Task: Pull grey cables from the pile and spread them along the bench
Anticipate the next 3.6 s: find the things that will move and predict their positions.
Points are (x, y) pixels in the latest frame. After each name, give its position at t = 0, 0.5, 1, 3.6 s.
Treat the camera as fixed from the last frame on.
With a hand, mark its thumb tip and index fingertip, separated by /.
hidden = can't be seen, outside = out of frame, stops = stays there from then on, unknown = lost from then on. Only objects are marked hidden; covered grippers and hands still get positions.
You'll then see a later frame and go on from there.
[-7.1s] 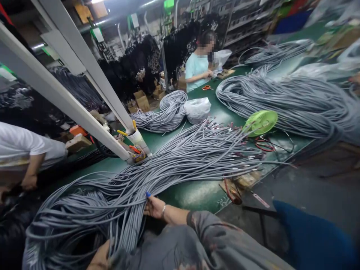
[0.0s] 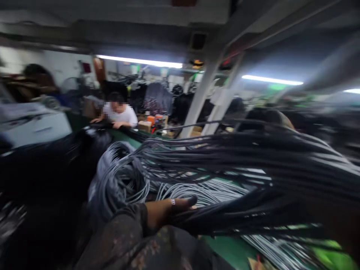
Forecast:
large bundle of grey cables: (169, 191) (169, 191) (169, 191) (241, 178)
smaller bunch of grey cables: hidden (207, 186) (163, 166) (178, 165)

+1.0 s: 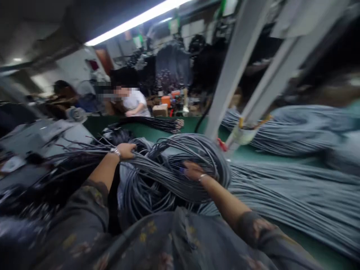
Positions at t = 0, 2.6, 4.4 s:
large bundle of grey cables: (242, 184) (271, 195) (282, 193)
smaller bunch of grey cables: (188, 167) (211, 164) (211, 164)
left hand: (134, 160)/(135, 153) (232, 230)/(229, 218) unknown
right hand: (181, 173)/(180, 167) (306, 215)/(310, 223) (334, 200)/(340, 208)

